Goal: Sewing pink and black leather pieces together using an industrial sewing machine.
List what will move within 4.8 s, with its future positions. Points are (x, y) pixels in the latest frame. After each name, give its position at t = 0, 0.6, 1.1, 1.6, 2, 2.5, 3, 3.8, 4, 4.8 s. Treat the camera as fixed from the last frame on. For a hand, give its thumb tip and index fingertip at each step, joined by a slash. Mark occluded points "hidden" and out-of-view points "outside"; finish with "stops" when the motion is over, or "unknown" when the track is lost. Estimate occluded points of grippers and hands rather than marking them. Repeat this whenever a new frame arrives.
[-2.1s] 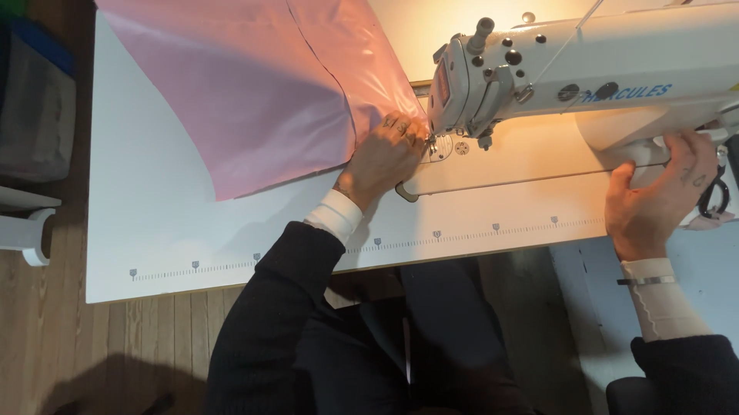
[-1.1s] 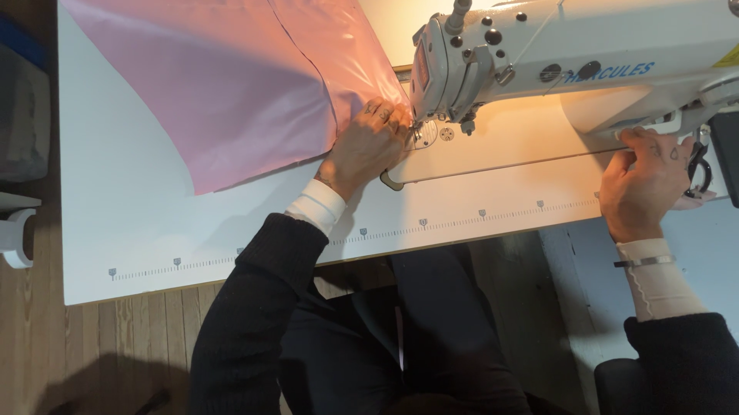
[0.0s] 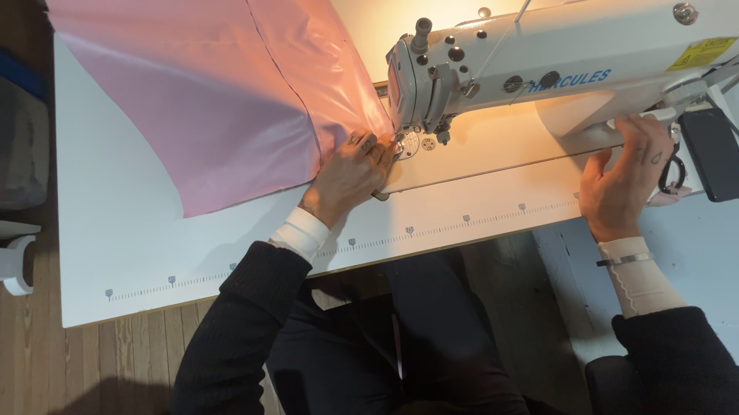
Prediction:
pink and black leather piece: (237, 98) (224, 86) (222, 81) (222, 79) (201, 113) (188, 182) (170, 157) (160, 152) (154, 161) (137, 146)
sewing machine reverse lever: (641, 119) (645, 109) (633, 128) (655, 123) stops
left hand: (378, 162)/(389, 139) (374, 162)/(383, 134) (381, 170)/(384, 138) (379, 170)/(385, 140) (343, 210)/(348, 192) (278, 283)/(290, 260) (287, 250)/(293, 227) (267, 242)/(275, 221) (264, 255)/(275, 232) (218, 118)/(207, 95)
right hand: (604, 155)/(615, 132) (603, 149)/(619, 128) (593, 164)/(608, 136) (617, 153)/(649, 126) (653, 154)/(680, 133) (338, 264)/(310, 230) (327, 230)/(336, 231) (357, 264)/(352, 251) (356, 279)/(351, 253) (400, 265)/(397, 257)

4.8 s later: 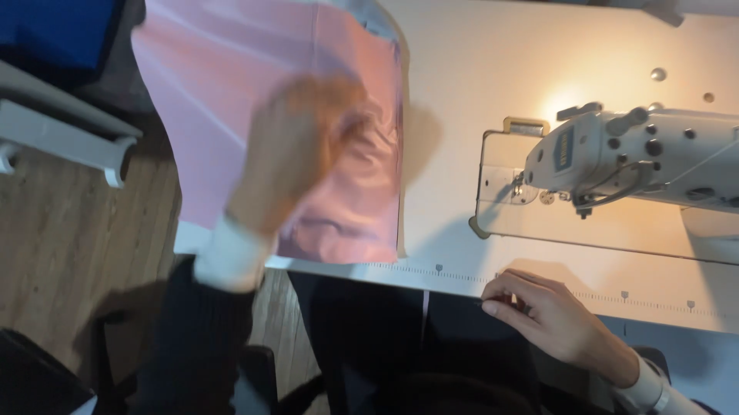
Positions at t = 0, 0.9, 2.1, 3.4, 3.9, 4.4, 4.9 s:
pink and black leather piece: (283, 133) outside outside (419, 402) outside outside outside
right hand: (488, 315)/(484, 303) (610, 377)/(618, 328) (584, 350)/(581, 340) (506, 275)/(501, 245) (517, 360)/(518, 329) (560, 403)/(536, 375) (573, 396)/(543, 361)

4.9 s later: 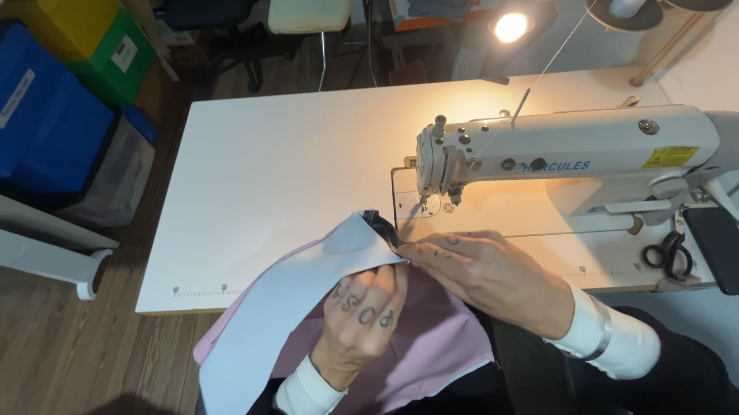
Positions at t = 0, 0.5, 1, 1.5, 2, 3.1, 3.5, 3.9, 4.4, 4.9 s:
pink and black leather piece: (341, 320) (345, 319) (345, 304) (329, 268) (329, 250) (348, 281) (354, 312) (352, 310) (343, 355) (366, 345)
left hand: (395, 280)/(396, 261) (392, 266)/(394, 269) (392, 246)/(386, 239) (380, 223)/(368, 211) (369, 218)/(365, 203) (355, 249)/(349, 244) (370, 256)/(361, 253) (319, 278)/(313, 273) (319, 300)/(302, 297) (295, 310)/(289, 300)
right hand: (432, 268)/(401, 238) (428, 272)/(408, 242) (417, 253)/(406, 231) (393, 224)/(379, 208) (394, 216)/(386, 199) (399, 227)/(394, 209) (397, 244)/(390, 232) (426, 228)/(418, 222) (409, 252)/(407, 246) (440, 244)/(437, 235)

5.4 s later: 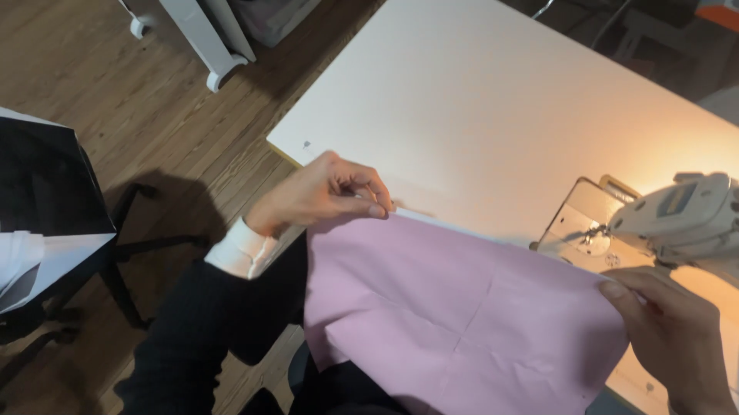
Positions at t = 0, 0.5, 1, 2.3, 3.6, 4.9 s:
pink and black leather piece: (456, 323) (467, 309) (474, 299) (428, 250) (408, 240) (405, 240)
left hand: (380, 218)/(384, 213) (356, 206)/(360, 194) (373, 176)/(371, 178) (584, 196)/(582, 187) (589, 239)/(601, 206) (592, 240)/(601, 210)
right hand: (608, 287)/(608, 276) (636, 294)/(629, 288) (639, 288)/(638, 280) (476, 388)/(460, 378) (421, 403)/(408, 408) (417, 406)/(407, 411)

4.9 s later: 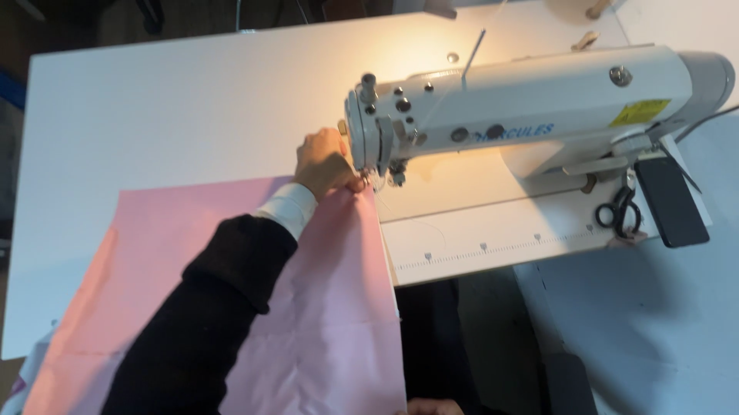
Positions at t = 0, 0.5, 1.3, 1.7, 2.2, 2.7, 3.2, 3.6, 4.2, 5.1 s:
pink and black leather piece: (248, 323) (223, 326) (236, 327) (249, 324) (253, 331) (249, 335) (249, 331) (255, 332) stops
right hand: (400, 403)/(400, 412) (399, 407)/(388, 412) (399, 402)/(385, 405) (438, 358)/(451, 314) (538, 194)/(564, 167) (552, 194)/(572, 167) (557, 198)/(573, 172) (557, 195)/(572, 167) stops

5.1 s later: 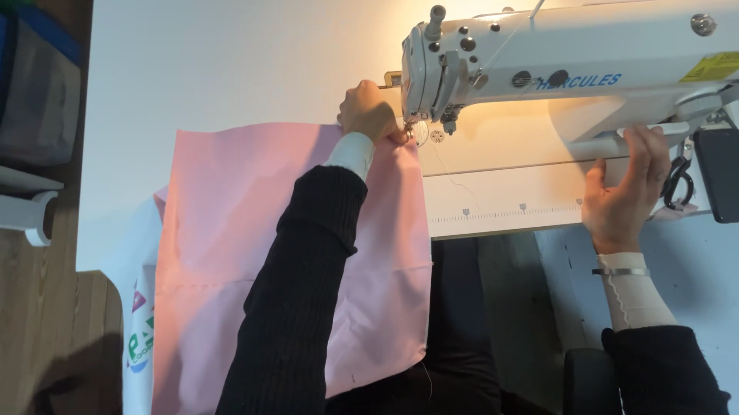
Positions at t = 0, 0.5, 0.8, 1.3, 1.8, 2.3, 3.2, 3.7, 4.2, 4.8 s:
pink and black leather piece: (289, 271) (290, 280) (291, 280) (298, 289) (299, 282) (264, 266) (267, 275) (257, 254) (254, 245) (256, 251)
sewing machine reverse lever: (652, 130) (628, 146) (639, 143) (664, 146) stops
left hand: (404, 142)/(381, 111) (399, 144)/(378, 113) (402, 145)/(381, 114) (394, 132)/(377, 105) (404, 137)/(383, 107) (407, 137)/(388, 103) (408, 394)/(403, 361) (409, 397)/(401, 361) (404, 381)/(399, 360) (420, 381)/(403, 362)
right hand: (600, 166)/(625, 139) (611, 176)/(602, 160) (608, 173)/(614, 148) (493, 259)/(502, 247) (436, 272)/(430, 280) (414, 277)/(400, 283) (466, 252)/(456, 241) (438, 229)/(424, 220) (427, 248)/(414, 232) (430, 248)/(422, 241)

